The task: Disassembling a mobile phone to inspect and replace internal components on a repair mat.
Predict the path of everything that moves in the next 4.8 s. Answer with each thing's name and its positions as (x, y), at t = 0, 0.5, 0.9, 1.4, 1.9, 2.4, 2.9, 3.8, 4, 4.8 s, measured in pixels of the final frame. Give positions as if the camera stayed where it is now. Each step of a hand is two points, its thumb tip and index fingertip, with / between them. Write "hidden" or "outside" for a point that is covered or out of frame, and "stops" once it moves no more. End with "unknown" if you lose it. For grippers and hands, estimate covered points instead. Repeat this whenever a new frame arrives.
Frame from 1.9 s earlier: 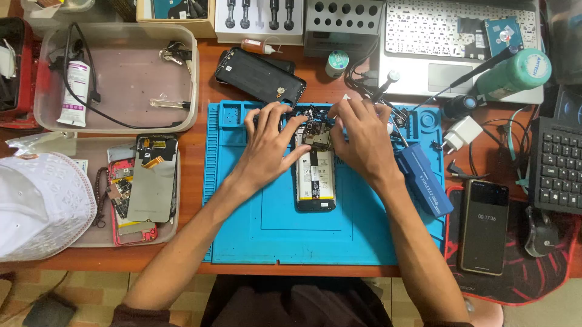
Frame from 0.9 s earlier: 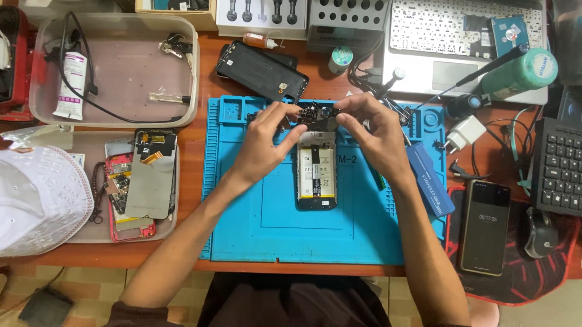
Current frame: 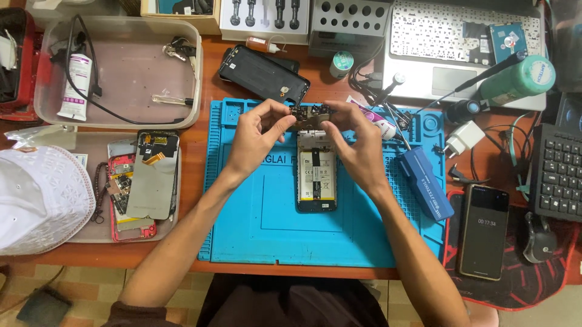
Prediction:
phone motherboard with metal shields: (311, 116) (344, 111) (348, 127) hidden hidden hidden hidden hidden hidden hidden
small black plastic motherboard cover: (264, 124) (269, 126) (270, 108) (294, 125) (330, 95) (350, 83) (317, 113) (310, 117) (310, 119) (309, 122)
black phone back cover: (265, 76) (265, 76) (265, 76) (265, 76) (266, 76) (265, 81) (267, 127) (297, 151) (297, 152) (296, 156)
left hand: (295, 118)/(296, 116) (277, 138)/(275, 109) (273, 111)/(277, 102) (288, 121)/(289, 114) (266, 109)/(265, 107) (237, 98)/(254, 95) (274, 103)/(301, 107) (305, 127)/(312, 120) (308, 129)/(316, 125) (317, 140)/(319, 130)
right hand: (322, 124)/(325, 100) (363, 104)/(356, 94) (352, 116)/(341, 119) (308, 143)/(306, 139) (340, 114)/(335, 117) (354, 106)/(349, 107) (331, 129)/(334, 120) (329, 122)/(337, 109) (330, 120)/(330, 106) (328, 125)/(329, 116)

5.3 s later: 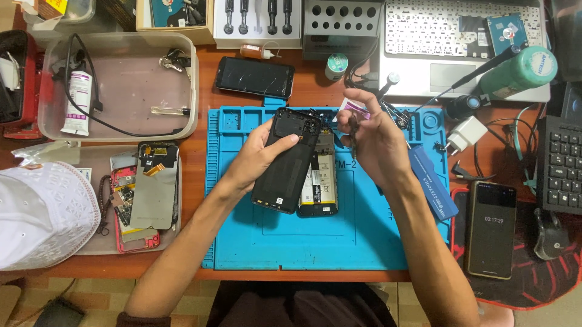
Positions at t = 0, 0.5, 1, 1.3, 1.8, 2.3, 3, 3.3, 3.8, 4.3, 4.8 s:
phone motherboard with metal shields: (353, 124) (343, 123) (342, 113) (327, 117) (329, 113) (316, 118) (305, 120) (301, 122) (303, 129) (333, 103) (315, 110)
black phone back cover: (286, 161) (285, 160) (284, 156) (293, 157) (301, 157) (306, 159) (309, 158) (304, 160) (301, 163) (301, 123) (288, 129)
left hand: (299, 137)/(300, 127) (296, 138)/(297, 127) (287, 127)/(290, 113) (287, 128)/(287, 107) (291, 134)/(294, 108) (300, 141)/(302, 110) (296, 144)/(296, 109) (298, 135)/(300, 105) (296, 130)/(305, 113) (284, 126)/(273, 98) (304, 151)/(310, 115)
right hand: (363, 125)/(345, 90) (345, 115)/(346, 95) (344, 117)/(355, 82) (336, 122)/(337, 111) (336, 121)/(341, 115) (323, 128)/(327, 126) (306, 134)/(301, 131) (322, 123)/(322, 105) (318, 128)/(316, 119) (338, 118)/(346, 102) (318, 129)/(326, 103)

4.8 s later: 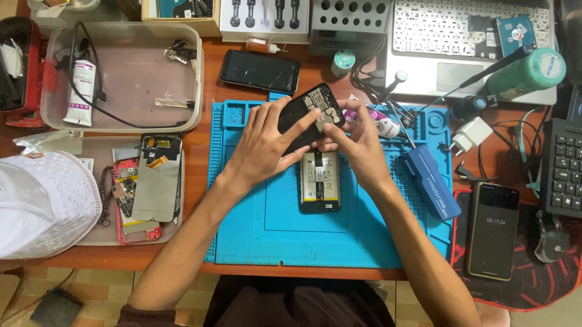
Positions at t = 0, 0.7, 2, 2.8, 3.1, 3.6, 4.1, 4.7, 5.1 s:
phone motherboard with metal shields: (323, 106) (284, 90) stops
black phone back cover: (296, 124) (255, 97) (256, 104) stops
white phone battery with yellow edges: (319, 176) (319, 176) (321, 178) (317, 167) (325, 139) (313, 146) (253, 104) stops
left hand: (309, 148)/(317, 112) (271, 120)/(280, 91) (271, 123)/(279, 96) (277, 121)/(283, 93) (311, 145)/(327, 116) (313, 145)/(328, 108) (268, 111)/(282, 84) (257, 120)/(255, 95) (259, 118)/(263, 99)
right hand: (325, 125)/(333, 100) (352, 107)/(357, 90) (335, 153)/(329, 151) (336, 142)/(330, 140) (351, 123)/(343, 117) (342, 123)/(338, 116) (355, 109)/(351, 98) stops

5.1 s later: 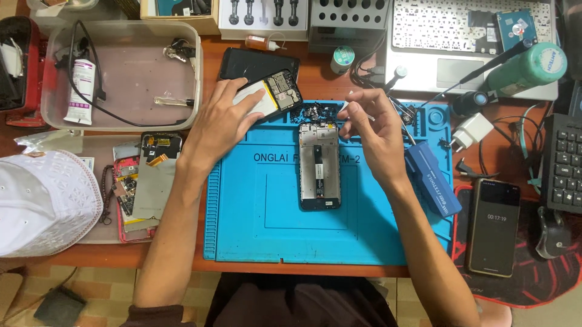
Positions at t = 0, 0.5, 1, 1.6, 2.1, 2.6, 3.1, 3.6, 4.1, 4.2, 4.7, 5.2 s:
opened phone chassis: (319, 166) (319, 166) (319, 166) (319, 166) (319, 166) (319, 166) (318, 168) (323, 164) (335, 118) (327, 113) (305, 174) (311, 165)
dark precision screwdriver with silver cap: (391, 84) (391, 84) (391, 84) (391, 84) (392, 83) (432, 86) (352, 113) (361, 102) (415, 94) (422, 94) (375, 116) (362, 110)
left hand: (258, 115)/(261, 96) (232, 109)/(248, 76) (237, 104)/(252, 82) (249, 106)/(267, 89) (298, 145)/(312, 129) (301, 153)/(311, 127) (300, 159)/(313, 111) (310, 151)/(325, 110) (305, 141)/(300, 110) (283, 120)/(280, 97) (309, 135)/(307, 122) (303, 137)/(302, 107)
right hand: (353, 106)/(347, 95) (349, 107)/(345, 99) (340, 113)/(337, 105) (352, 112)/(353, 110) (389, 93)/(396, 81) (422, 87)/(434, 78) (334, 117)/(329, 110) (331, 122)/(351, 124) (383, 92)/(401, 92) (390, 87)/(407, 79) (363, 107)/(356, 85) (354, 107)/(352, 87)

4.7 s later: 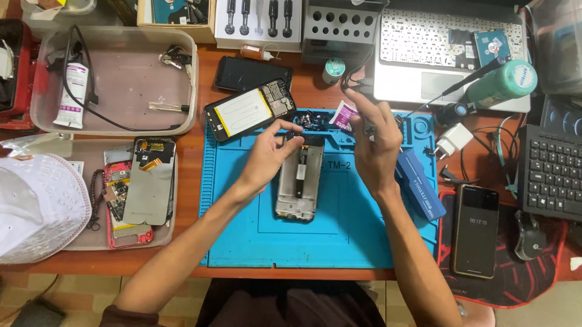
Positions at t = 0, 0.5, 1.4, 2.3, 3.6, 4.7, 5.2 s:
dark precision screwdriver with silver cap: (366, 123) (355, 117) (322, 122) (322, 121) (323, 118) (320, 121) (329, 122)
left hand: (303, 141)/(301, 128) (297, 143)/(297, 114) (296, 146)/(296, 120) (295, 147)/(296, 122) (289, 141)/(297, 126) (296, 147)/(300, 142) (300, 145)/(300, 140)
right hand: (356, 114)/(349, 93) (347, 114)/(345, 95) (326, 129)/(340, 113) (325, 123)/(328, 117) (323, 124)/(328, 118) (317, 128)/(323, 115) (338, 119)/(353, 102)

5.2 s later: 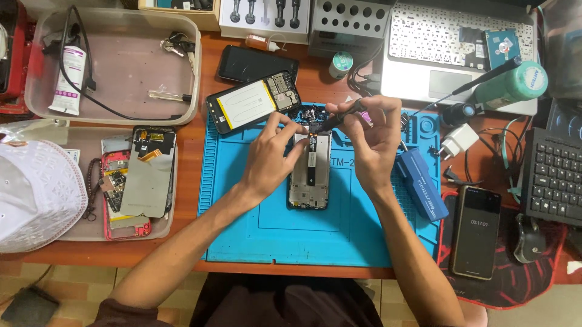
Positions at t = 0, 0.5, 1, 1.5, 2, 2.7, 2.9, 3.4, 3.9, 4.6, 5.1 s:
dark precision screwdriver with silver cap: (338, 118) (335, 120) (326, 118) (327, 120) (328, 126) (319, 120) (328, 119) (324, 116) (319, 116) (322, 118) (324, 115)
left hand: (305, 140)/(306, 135) (307, 136)/(308, 135) (296, 129)/(305, 121) (294, 130)/(309, 122) (297, 137)/(316, 125) (297, 135)/(315, 117) (298, 135)/(317, 119) (295, 132)/(312, 123) (293, 129)/(312, 118) (291, 125)/(309, 115) (290, 128)/(304, 117)
right hand: (347, 116)/(363, 98) (340, 119)/(356, 105) (329, 125)/(336, 113) (325, 121)/(338, 119) (317, 122)/(331, 127) (315, 121)/(324, 120) (318, 117)/(332, 119) (311, 120)/(328, 112) (318, 119)/(326, 114) (313, 124)/(326, 117) (316, 120)/(325, 113)

